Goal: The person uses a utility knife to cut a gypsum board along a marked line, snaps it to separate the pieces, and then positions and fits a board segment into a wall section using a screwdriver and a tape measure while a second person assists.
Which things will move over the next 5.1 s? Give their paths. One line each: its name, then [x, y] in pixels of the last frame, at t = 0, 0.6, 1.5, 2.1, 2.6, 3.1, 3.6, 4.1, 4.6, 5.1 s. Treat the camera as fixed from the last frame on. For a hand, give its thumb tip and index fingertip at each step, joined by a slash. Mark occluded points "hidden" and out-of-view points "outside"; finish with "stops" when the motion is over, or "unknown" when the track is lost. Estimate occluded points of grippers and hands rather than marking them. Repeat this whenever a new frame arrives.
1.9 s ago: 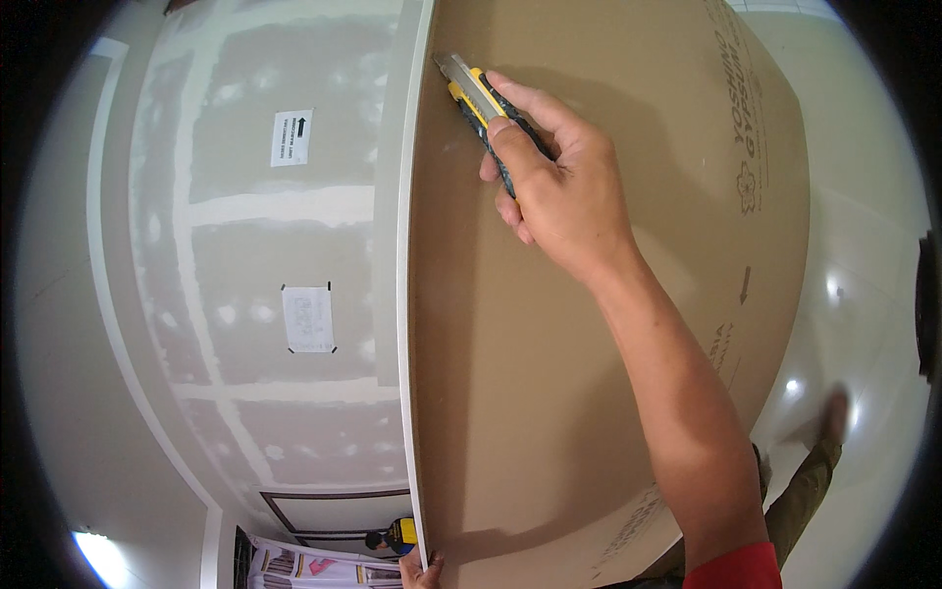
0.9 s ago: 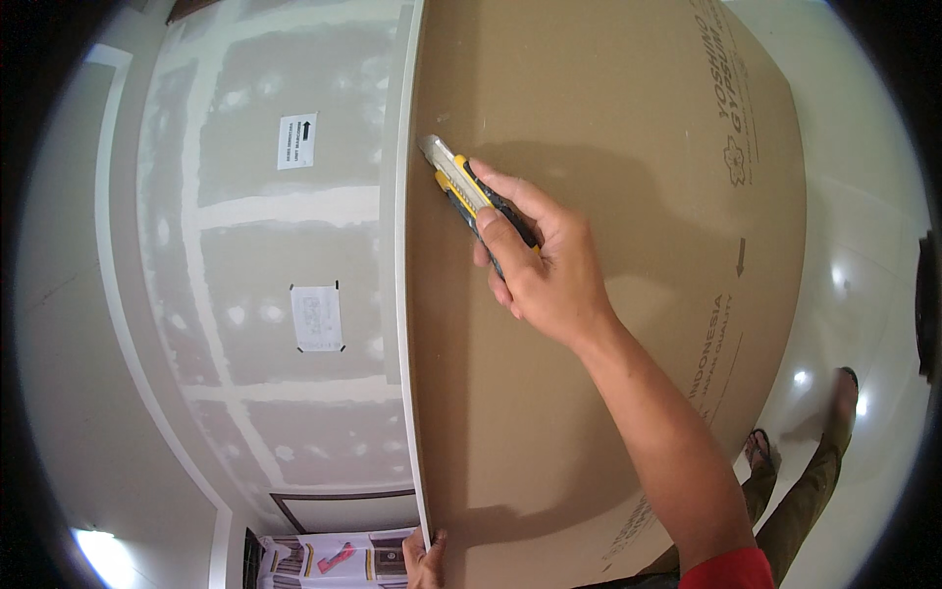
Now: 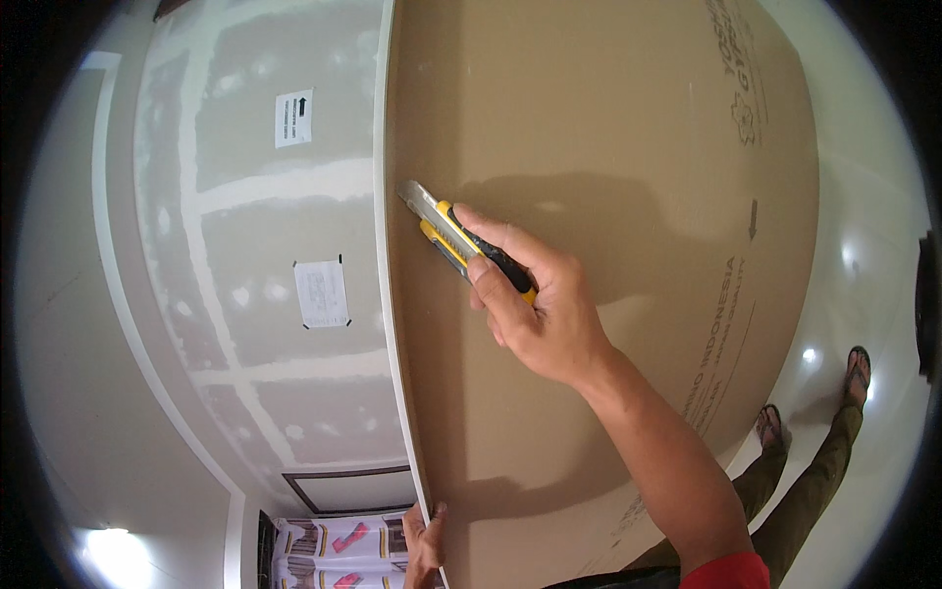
yellow and black utility knife: [459, 240] [462, 290] [461, 383] [464, 429] [467, 437] [472, 430] [435, 366] [431, 354] [424, 356] [434, 369]
large gypsum board: [618, 265] [612, 277] [599, 294] [594, 309] [598, 317] [605, 338] [604, 336] [589, 338] [585, 357] [601, 314]
left hand: [439, 507]/[441, 519] [440, 502]/[441, 514] [438, 494]/[440, 506] [438, 494]/[437, 509] [437, 493]/[438, 509] [453, 527]/[453, 507] [441, 521]/[442, 514] [437, 522]/[441, 519] stops
right hand: [479, 271]/[463, 222] [482, 319]/[468, 275] [474, 404]/[459, 363] [482, 448]/[465, 416] [481, 455]/[466, 424] [488, 448]/[474, 413] [447, 386]/[439, 351] [438, 376]/[430, 340] [433, 377]/[426, 341] [439, 383]/[431, 342]

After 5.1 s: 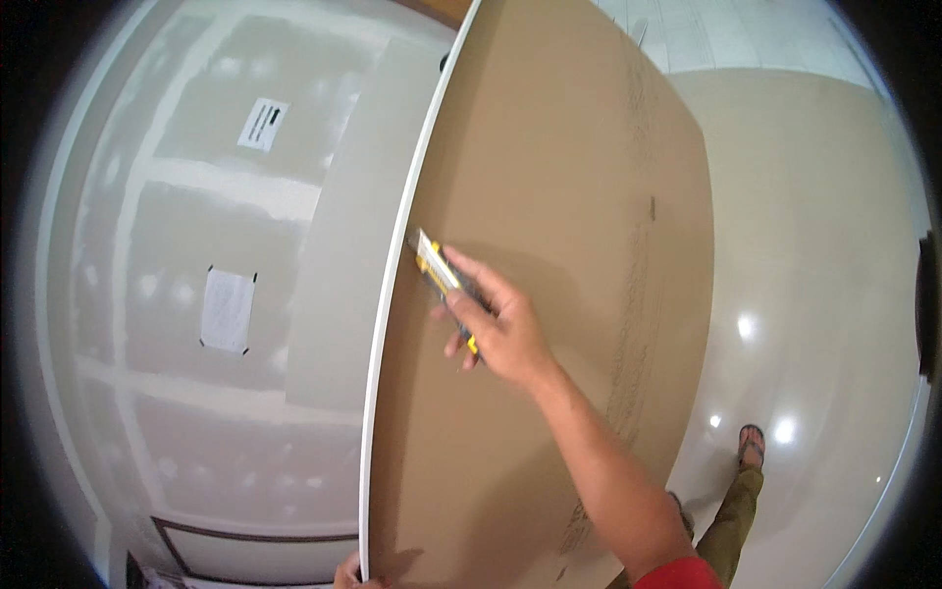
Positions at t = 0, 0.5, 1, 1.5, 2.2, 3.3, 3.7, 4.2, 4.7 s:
yellow and black utility knife: [446, 280] [438, 273] [439, 275] [431, 308] [419, 367] [405, 494] [415, 498] [422, 339] [415, 433]
large gypsum board: [567, 302] [541, 364] [536, 368] [534, 374] [530, 387] [508, 419] [510, 407] [515, 392] [516, 394]
right hand: [454, 290]/[446, 251] [444, 291]/[437, 258] [445, 299]/[435, 263] [439, 330]/[428, 290] [430, 390]/[420, 351] [416, 507]/[401, 477] [435, 513]/[416, 485] [430, 362]/[421, 324] [424, 448]/[408, 410]

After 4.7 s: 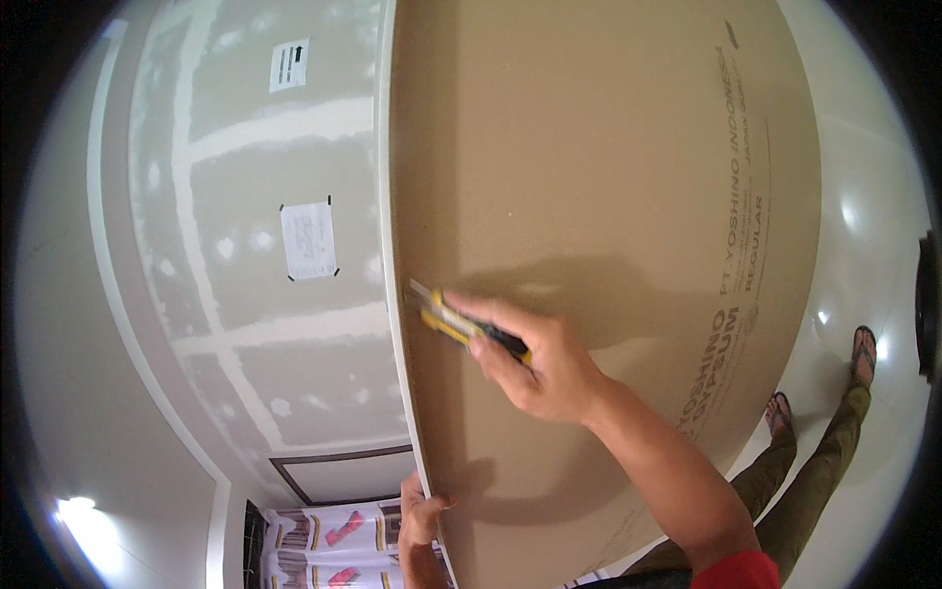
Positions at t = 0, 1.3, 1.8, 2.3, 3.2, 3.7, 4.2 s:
yellow and black utility knife: [465, 322] [383, 392] [491, 411] [498, 411] [429, 470] [548, 580] [519, 573]
large gypsum board: [611, 265] [484, 478] [532, 486] [551, 537] [562, 560] [583, 529] [583, 535]
left hand: [450, 499]/[454, 479] [509, 479]/[503, 444] [519, 483]/[520, 451] [477, 429]/[523, 446] [416, 473]/[436, 470] outside/[543, 579] [511, 581]/[512, 571]
right hand: [478, 341]/[455, 294] [407, 405]/[396, 418] [516, 461]/[515, 414] [540, 413]/[531, 405] [551, 422]/[548, 413] [543, 417]/[528, 395] [541, 414]/[520, 406]

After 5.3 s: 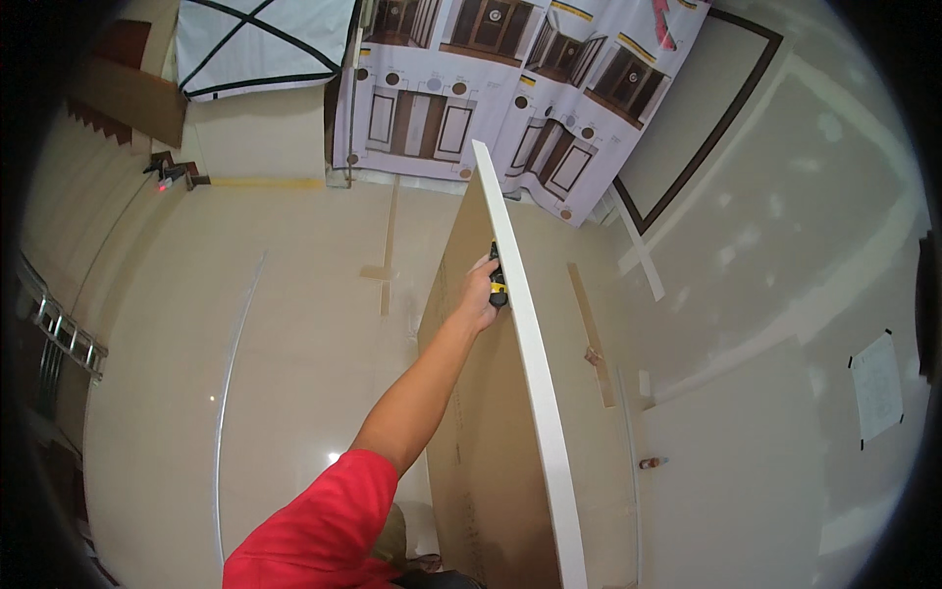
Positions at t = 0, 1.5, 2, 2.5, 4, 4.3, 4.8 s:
yellow and black utility knife: [496, 274] [491, 202] [490, 199] [488, 198] [483, 182] [479, 179] [470, 182]
large gypsum board: [493, 434] [521, 404] [527, 405] [528, 404] [561, 415] [557, 410] [540, 415]
left hand: [498, 260]/[509, 253] [494, 203]/[498, 197] [493, 198]/[498, 195] [490, 197]/[496, 193] [481, 184]/[488, 183] [479, 183]/[481, 180] [472, 189]/[479, 190]

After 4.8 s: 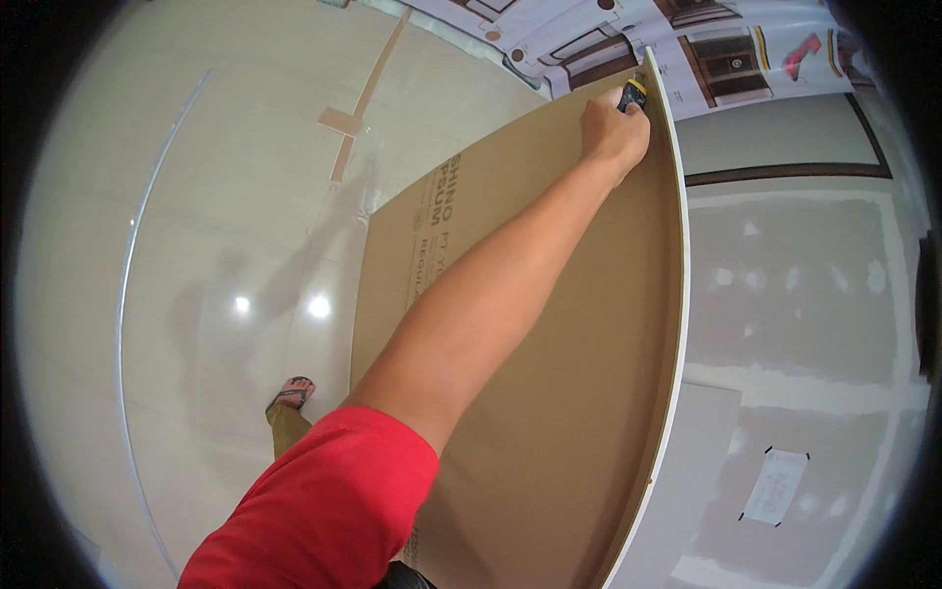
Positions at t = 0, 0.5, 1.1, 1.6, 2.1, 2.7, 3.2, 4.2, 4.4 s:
yellow and black utility knife: [633, 99] [632, 140] [517, 348] [529, 569] [482, 574] [445, 574] outside [175, 422] [151, 368]
large gypsum board: [530, 398] [512, 402] [461, 421] outside outside outside outside [363, 518] [331, 469]
left hand: [632, 111]/[635, 117] [637, 152]/[635, 137] [544, 352]/[532, 342] [580, 585]/[552, 550] [534, 588]/[520, 555] [510, 572]/[504, 545] outside/[450, 552] [207, 388]/[211, 389] [177, 345]/[176, 349]

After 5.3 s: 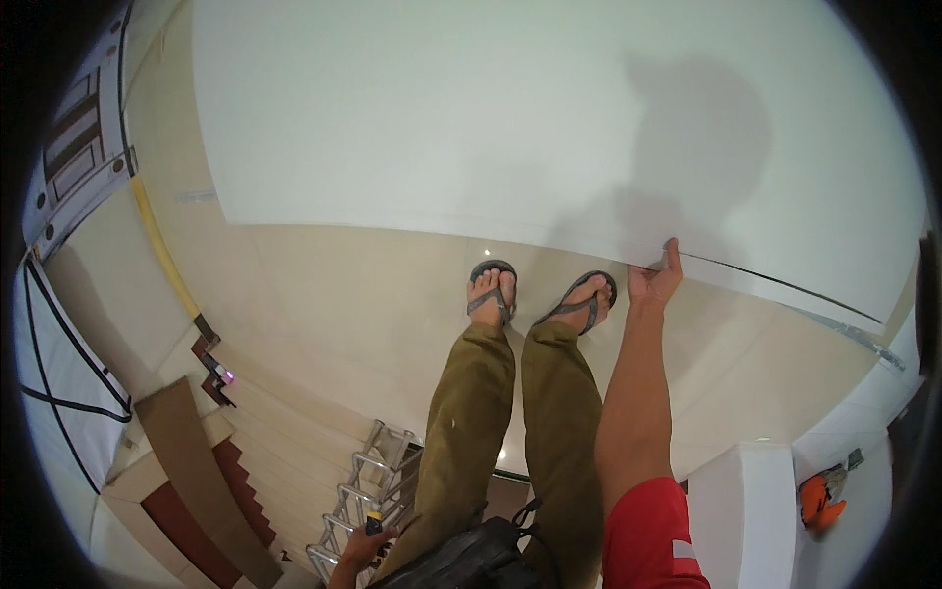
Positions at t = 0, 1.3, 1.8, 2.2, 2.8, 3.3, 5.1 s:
yellow and black utility knife: [374, 524] [326, 464] outside [750, 542] [795, 522] [814, 512] hidden
large gypsum board: [515, 103] [784, 3] [784, 3] [784, 3] [784, 3] hidden hidden
left hand: [396, 532]/[386, 539] [327, 452]/[336, 457] outside [782, 559]/[775, 539] unknown
right hand: [676, 240]/[666, 230] [601, 472]/[608, 464] outside [741, 553]/[741, 537] [725, 499]/[716, 495] [817, 512]/[813, 509] [865, 459]/[863, 459]

